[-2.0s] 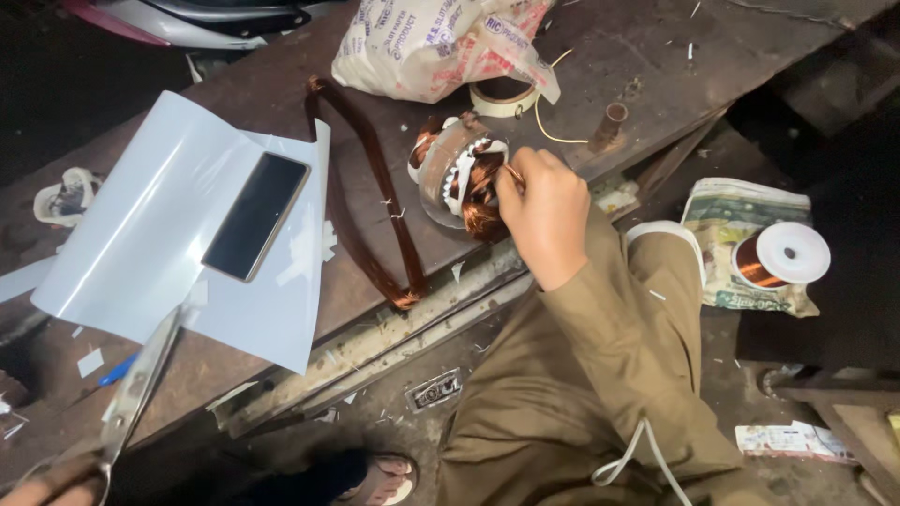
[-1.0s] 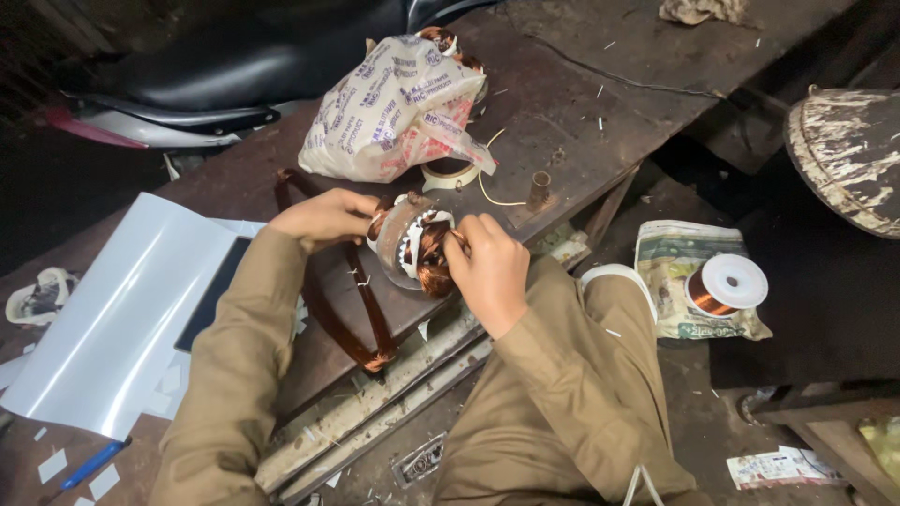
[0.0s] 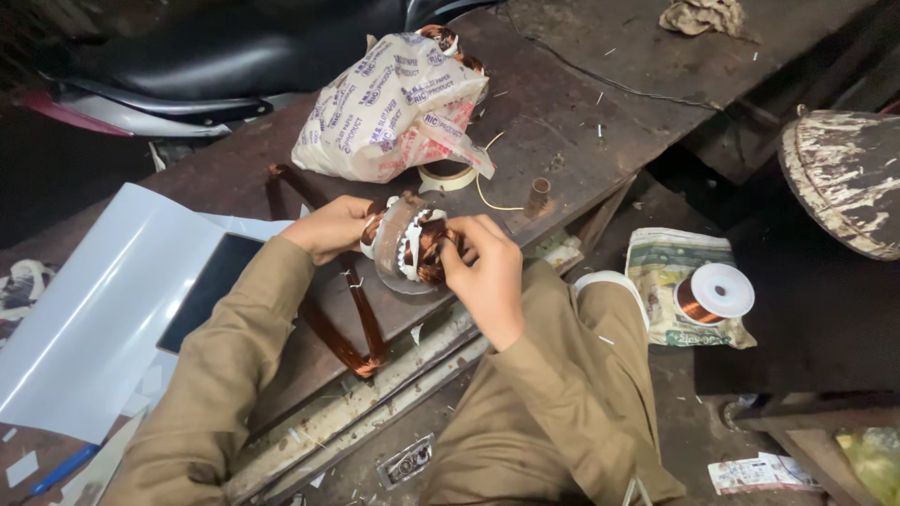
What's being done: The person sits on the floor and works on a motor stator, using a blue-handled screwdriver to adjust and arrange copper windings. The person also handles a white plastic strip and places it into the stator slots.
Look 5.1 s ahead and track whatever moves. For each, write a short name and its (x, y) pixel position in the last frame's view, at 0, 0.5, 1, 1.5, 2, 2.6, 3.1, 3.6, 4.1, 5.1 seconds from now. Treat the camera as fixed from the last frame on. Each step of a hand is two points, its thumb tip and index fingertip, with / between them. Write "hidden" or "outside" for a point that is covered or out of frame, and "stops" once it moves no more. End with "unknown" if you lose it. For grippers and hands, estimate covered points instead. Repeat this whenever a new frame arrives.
motor stator with copper windings: (408, 242) (407, 237) (413, 243) (411, 240) (410, 240) (408, 245) (406, 249) (411, 247) (410, 242) (400, 258)
left hand: (393, 226)/(397, 234) (386, 225)/(397, 213) (385, 232)/(400, 214) (388, 234)/(399, 227) (378, 242)/(392, 238) (376, 263)/(383, 241) (377, 256)/(378, 242) (364, 253)/(385, 243) (371, 243)/(388, 246) (372, 259)/(377, 257)
right hand: (452, 245)/(450, 228) (443, 241)/(454, 236) (448, 239)/(456, 227) (449, 248)/(453, 242) (459, 269)/(452, 230) (467, 254)/(452, 229) (461, 246)/(457, 224) (467, 253)/(458, 240) (448, 236)/(454, 222) (442, 254)/(445, 242)

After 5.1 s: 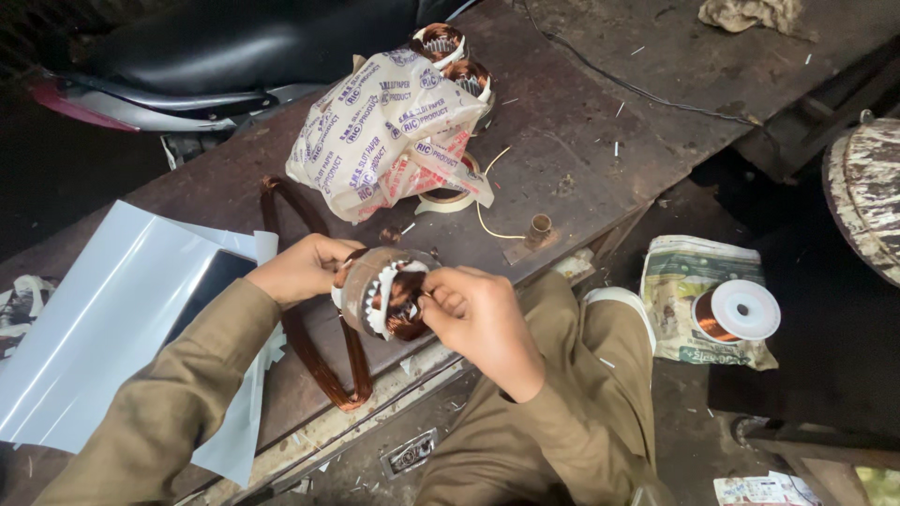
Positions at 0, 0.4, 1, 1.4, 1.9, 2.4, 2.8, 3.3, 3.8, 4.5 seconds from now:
motor stator with copper windings: (384, 292) (396, 278) (394, 281) (393, 281) (401, 278) (399, 278) (398, 278) (400, 280) (401, 276) (400, 266)
left hand: (360, 285)/(366, 281) (369, 278)/(378, 266) (373, 288)/(375, 278) (371, 280)/(377, 264) (369, 276)/(361, 260) (372, 276)/(368, 261) (374, 279)/(380, 260) (392, 278)/(398, 262) (368, 274)/(370, 260) (378, 273)/(391, 256)
right hand: (424, 302)/(428, 287) (433, 291)/(434, 280) (431, 279)/(441, 283) (431, 284)/(434, 278) (446, 284)/(441, 273) (448, 284)/(442, 276) (442, 284)/(440, 277) (442, 286)/(448, 292) (445, 288)/(451, 290) (432, 284)/(431, 277)

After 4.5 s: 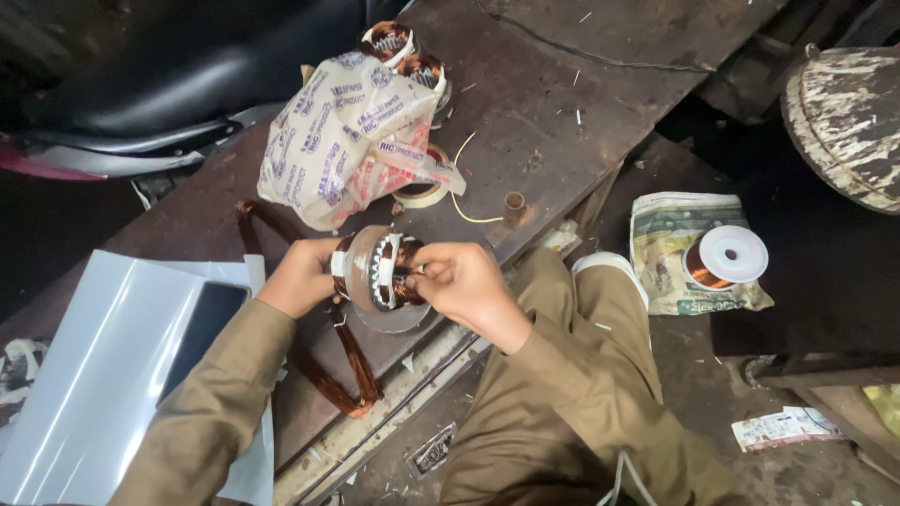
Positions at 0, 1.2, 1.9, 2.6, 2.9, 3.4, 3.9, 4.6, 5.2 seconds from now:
left hand: (358, 281)/(368, 262) (354, 290)/(354, 268) (344, 273)/(354, 266) (355, 283)/(363, 271) (357, 281)/(363, 272) (352, 277)/(350, 262) (345, 278)/(347, 262) (345, 271)/(337, 260) (344, 284)/(347, 260)
right hand: (408, 281)/(406, 276) (417, 284)/(423, 268) (414, 279)/(432, 257) (415, 282)/(413, 274) (421, 286)/(421, 281) (422, 286)/(422, 284) (417, 281)/(422, 283) (422, 283)/(416, 273) (421, 281)/(418, 276)

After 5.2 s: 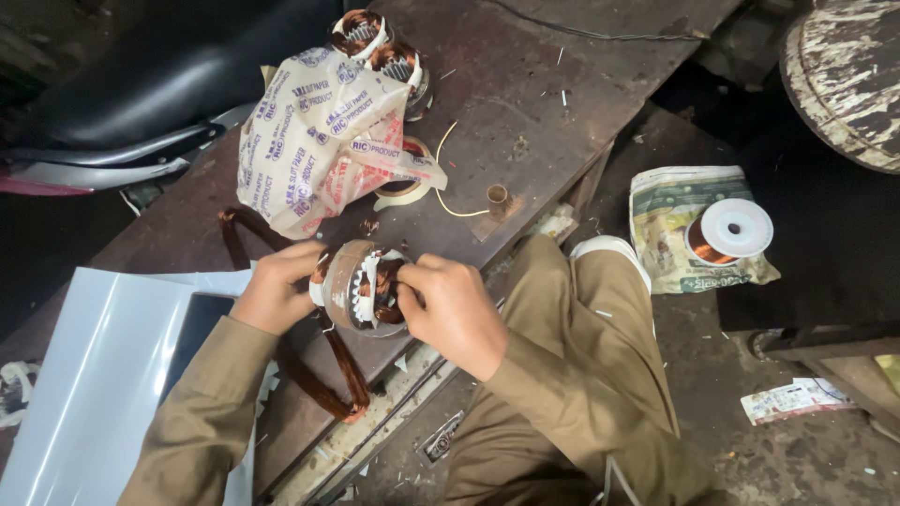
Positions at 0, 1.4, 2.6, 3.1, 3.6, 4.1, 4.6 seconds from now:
left hand: (329, 291)/(331, 266) (354, 283)/(350, 265) (324, 287)/(325, 271) (333, 277)/(316, 277) (337, 288)/(327, 270) (332, 282)/(314, 280) (334, 286)/(325, 273)

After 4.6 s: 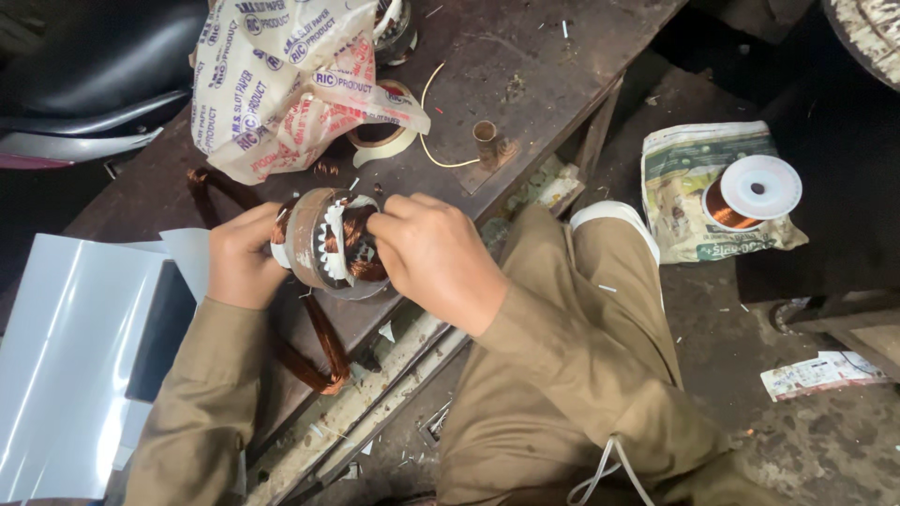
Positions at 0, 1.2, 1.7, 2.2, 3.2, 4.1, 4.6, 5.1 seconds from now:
motor stator with copper windings: (329, 240) (329, 245) (332, 243) (327, 242) (340, 240) (345, 242) stops
glossy white plastic sheet: (82, 358) (82, 358) (82, 358) (82, 358) (82, 358) (82, 358) (82, 358) (53, 404)
left hand: (308, 239)/(298, 224) (316, 239)/(312, 218) (301, 258)/(303, 218) (304, 238)/(296, 215) (315, 248)/(310, 221) (311, 249)/(319, 220) (310, 233)/(315, 210) (167, 426)/(117, 412)
right hand: (384, 241)/(382, 239) (369, 252)/(370, 243) (384, 236)/(383, 230) (378, 241)/(377, 235) (376, 235)/(377, 228) (380, 248)/(381, 241) (367, 258)/(358, 244) (551, 272)/(547, 274)

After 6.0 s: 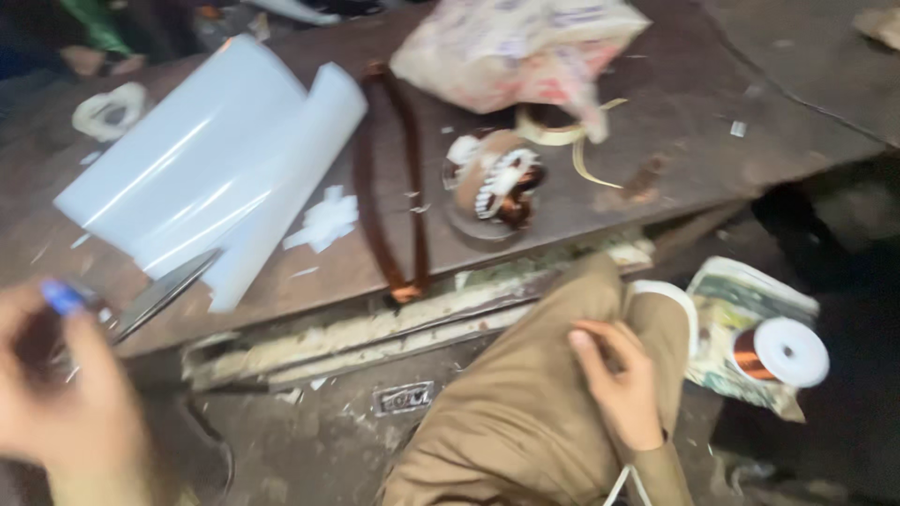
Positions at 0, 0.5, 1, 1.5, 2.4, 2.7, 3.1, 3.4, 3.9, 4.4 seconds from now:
motor stator with copper windings: (494, 181) (494, 181) (482, 187) (481, 190) (469, 193) (475, 189) (477, 188) (477, 189) (468, 193) (472, 194)
blue-handled screwdriver: (60, 298) (592, 323) (589, 223) (545, 192) (576, 226) (576, 226) (577, 225) (578, 225) (579, 225) (556, 214)
left hand: (113, 311)/(104, 291) (568, 340)/(591, 323) (452, 145)/(463, 143) (462, 170)/(469, 152) (452, 183)/(459, 168) (460, 179)/(470, 165) (459, 178)/(465, 167) (458, 175)/(468, 163) (453, 180)/(461, 168) (457, 180)/(464, 169)
right hand: (576, 340)/(577, 330) (605, 343)/(595, 289) (596, 238)/(603, 217) (551, 232)/(550, 192) (574, 257)/(571, 223) (581, 218)/(574, 180) (566, 211)/(555, 179) (564, 203)/(552, 181) (584, 255)/(569, 209) (558, 245)/(547, 192)

